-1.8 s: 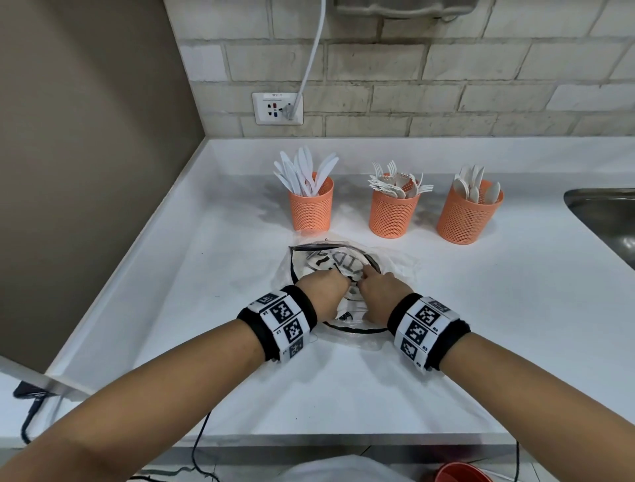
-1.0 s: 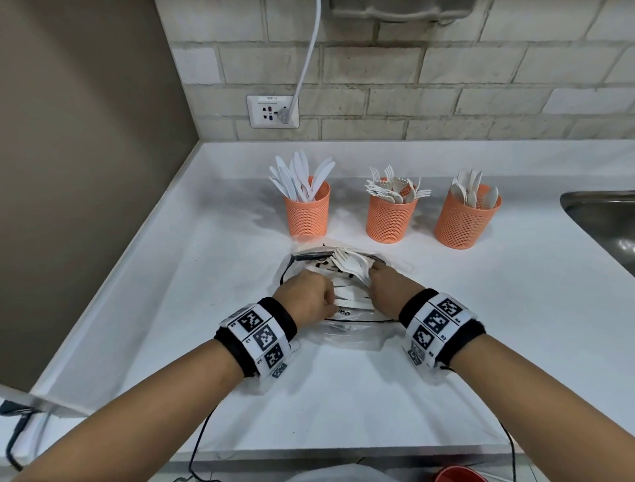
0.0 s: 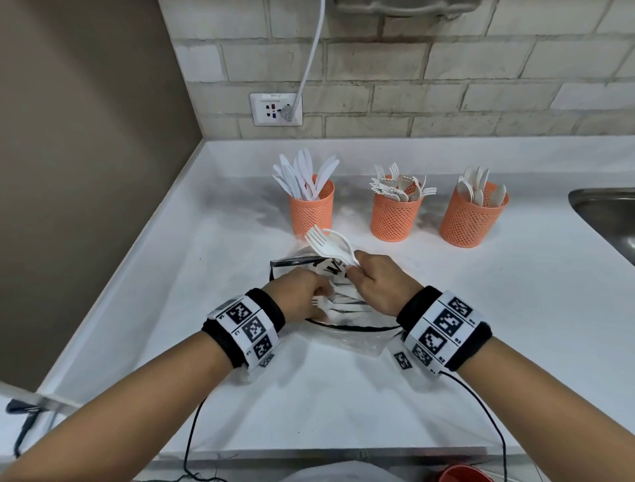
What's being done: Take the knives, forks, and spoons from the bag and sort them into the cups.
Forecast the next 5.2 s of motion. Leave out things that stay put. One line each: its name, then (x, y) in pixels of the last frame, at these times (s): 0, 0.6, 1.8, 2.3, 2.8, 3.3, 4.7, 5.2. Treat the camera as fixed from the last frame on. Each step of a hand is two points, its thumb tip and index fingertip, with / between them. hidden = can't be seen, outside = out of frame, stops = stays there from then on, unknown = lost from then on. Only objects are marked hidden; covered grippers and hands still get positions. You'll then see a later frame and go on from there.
clear plastic bag with black trim: (339, 303) (345, 297) (364, 303) stops
bunch of white plastic forks: (336, 249) (355, 245) (441, 173) (468, 136) (427, 160) (421, 170) (408, 182) hidden
bunch of white plastic forks: (332, 306) (343, 286) (367, 151) (390, 156) hidden hidden hidden hidden
left hand: (324, 317)/(328, 298) (334, 288)/(338, 278) (366, 142)/(368, 138) (398, 156)/(394, 151) (428, 136)/(428, 103) (410, 170)/(416, 171) (391, 180)/(396, 177) (395, 172)/(398, 157)
right hand: (347, 265)/(356, 278) (362, 260)/(368, 272) (433, 179)/(414, 194) (448, 140)/(439, 155) (415, 172)/(412, 183) (410, 181)/(416, 156) (411, 186)/(410, 182) (418, 172)/(414, 159)

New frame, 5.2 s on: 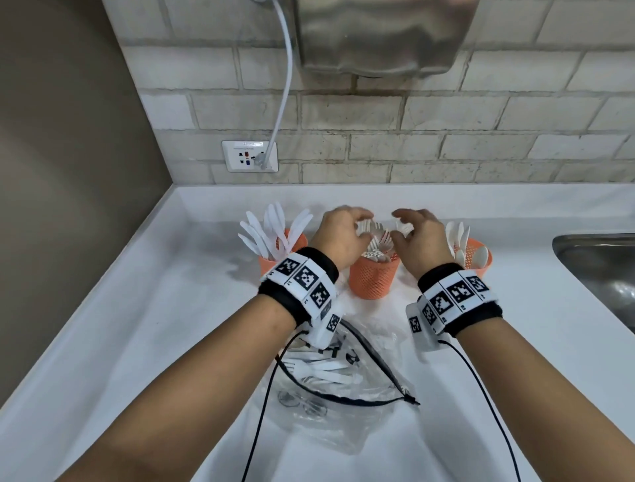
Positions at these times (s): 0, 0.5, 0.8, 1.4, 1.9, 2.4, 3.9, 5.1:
clear plastic bag with black trim: (335, 383) (322, 366) (315, 373) (310, 362) (311, 367) (325, 372) stops
bunch of white plastic forks: hidden hidden (310, 381) (310, 358) (310, 369) (299, 356) (318, 321) (368, 212)
white plastic fork: hidden hidden hidden hidden hidden hidden (342, 301) (413, 215)
left hand: (370, 232)/(373, 215) (299, 376)/(305, 383) (280, 390)/(290, 356) (283, 371)/(303, 349) (293, 369)/(295, 356) (292, 372)/(296, 347) (304, 310)/(308, 288) (355, 188)/(375, 172)
right hand: (395, 231)/(391, 215) (346, 379)/(337, 383) (341, 391)/(358, 398) (360, 350)/(332, 322) (354, 370)/(332, 340) (325, 365)/(332, 367) (351, 320)/(339, 319) (408, 222)/(408, 234)

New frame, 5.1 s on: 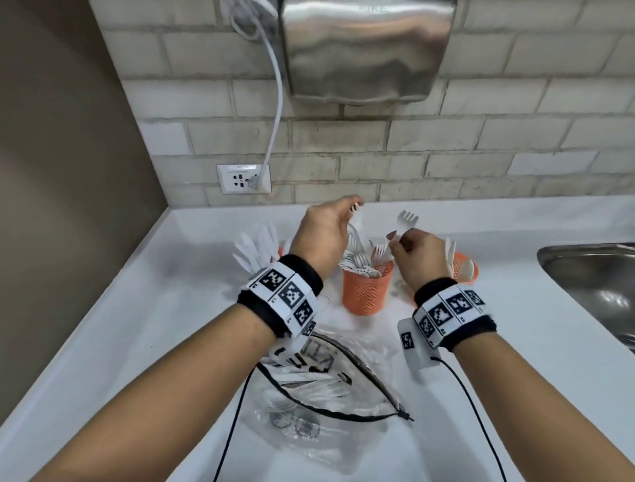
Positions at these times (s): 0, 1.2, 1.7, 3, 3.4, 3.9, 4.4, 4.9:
clear plastic bag with black trim: (325, 393) (325, 393) (323, 390) (290, 375) (289, 377) (293, 375) (289, 383) (296, 379)
bunch of white plastic forks: (355, 234) (365, 266) hidden hidden hidden hidden hidden hidden
white plastic fork: (399, 235) (377, 261) hidden hidden hidden hidden hidden hidden
small stack of white plastic forks: hidden hidden hidden hidden (290, 380) (310, 340) (295, 315) (319, 317)
left hand: (343, 212)/(360, 196) (354, 251)/(365, 247) (314, 373)/(324, 374) (264, 385)/(265, 383) (271, 354)/(276, 356) (270, 396)/(262, 388) (276, 336)/(263, 345) (289, 353)/(295, 353)
right hand: (395, 242)/(396, 253) (378, 258)/(372, 250) (359, 340)/(346, 344) (344, 374)/(321, 338) (302, 391)/(299, 366) (314, 357)/(321, 352) (296, 335)/(288, 338) (323, 338)/(334, 325)

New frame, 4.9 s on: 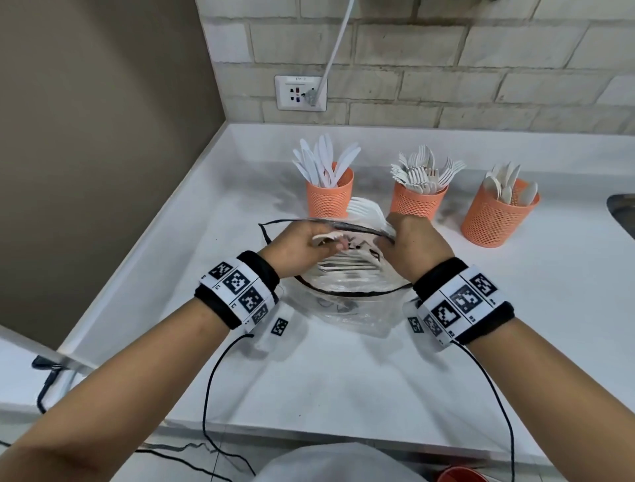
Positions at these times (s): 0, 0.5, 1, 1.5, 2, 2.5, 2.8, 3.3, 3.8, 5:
clear plastic bag with black trim: (342, 275) (345, 269) (347, 270) (344, 271) (356, 279) stops
small stack of white plastic forks: (373, 217) (377, 196) (380, 190) (382, 194) (390, 196) (471, 133) (489, 124) (453, 158) (444, 170) hidden
bunch of white plastic forks: hidden hidden (355, 250) (344, 229) (338, 223) (379, 93) (403, 103) (418, 144) (422, 149) hidden
left hand: (344, 243)/(349, 244) (326, 242)/(322, 242) (341, 248)/(344, 243) (351, 227)/(349, 216) (345, 192)/(353, 195) (380, 47)/(393, 60) (404, 70)/(414, 75) (431, 129)/(439, 126) (432, 136)/(434, 134) (420, 88)/(426, 76)
right hand: (375, 235)/(385, 227) (377, 210)/(382, 213) (379, 209)/(384, 208) (382, 213)/(385, 207) (376, 214)/(387, 208) (466, 148)/(454, 151) (478, 131)/(478, 141) (447, 168)/(447, 174) (444, 165)/(437, 153) (440, 173)/(440, 161)

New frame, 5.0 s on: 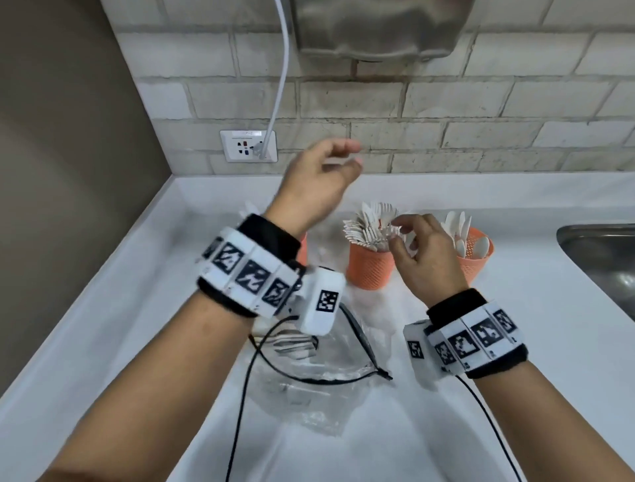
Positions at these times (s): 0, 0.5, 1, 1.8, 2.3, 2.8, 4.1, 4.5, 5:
clear plastic bag with black trim: (316, 363) (300, 362) (293, 354) (298, 356) (299, 366) (300, 364) (318, 372) (323, 366) (323, 366)
bunch of white plastic spoons: hidden hidden (297, 349) (308, 357) (310, 348) (317, 352) (322, 324) (324, 330) (341, 269)
left hand: (358, 158)/(362, 146) (291, 359)/(299, 358) (272, 381)/(272, 321) (286, 377)/(293, 343) (311, 369)/(294, 340) (300, 376)/(299, 349) (282, 351)/(309, 322) (297, 345)/(330, 317) (315, 267)/(295, 206)
right hand: (392, 235)/(391, 221) (323, 368)/(309, 361) (343, 335)/(349, 317) (369, 343)/(358, 320) (364, 358)/(349, 335) (362, 348)/(342, 315) (362, 337)/(353, 320) (328, 350)/(320, 303) (352, 301)/(352, 288)

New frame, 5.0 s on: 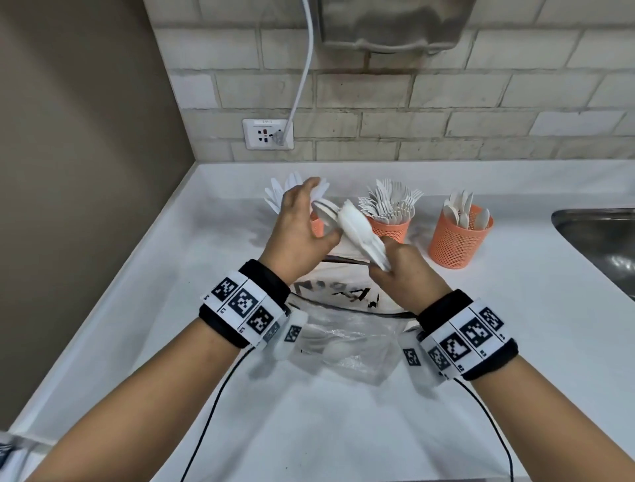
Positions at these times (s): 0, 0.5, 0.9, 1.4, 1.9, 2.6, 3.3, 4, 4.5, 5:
bunch of white plastic spoons: (360, 234) (348, 222) (342, 221) (349, 225) (356, 222) (358, 232) (366, 232) (423, 186) (450, 169) (468, 189)
small bunch of white plastic spoons: hidden hidden hidden (373, 214) (383, 207) (392, 216) (402, 217) (516, 189) (544, 164) (487, 205)
left hand: (339, 230)/(321, 178) (363, 217)/(372, 216) (360, 218)/(363, 213) (352, 213)/(369, 206) (365, 214)/(379, 206) (369, 221)/(375, 214) (372, 223)/(384, 219) (432, 173)/(443, 159) (457, 158)/(448, 145) (482, 180)/(471, 162)
right hand: (370, 260)/(369, 251) (351, 254)/(362, 211) (355, 246)/(354, 218) (374, 237)/(373, 235) (369, 239)/(376, 217) (386, 230)/(387, 219) (403, 232)/(394, 230) (499, 205)/(493, 200) (520, 176)/(528, 167) (481, 213)/(479, 195)

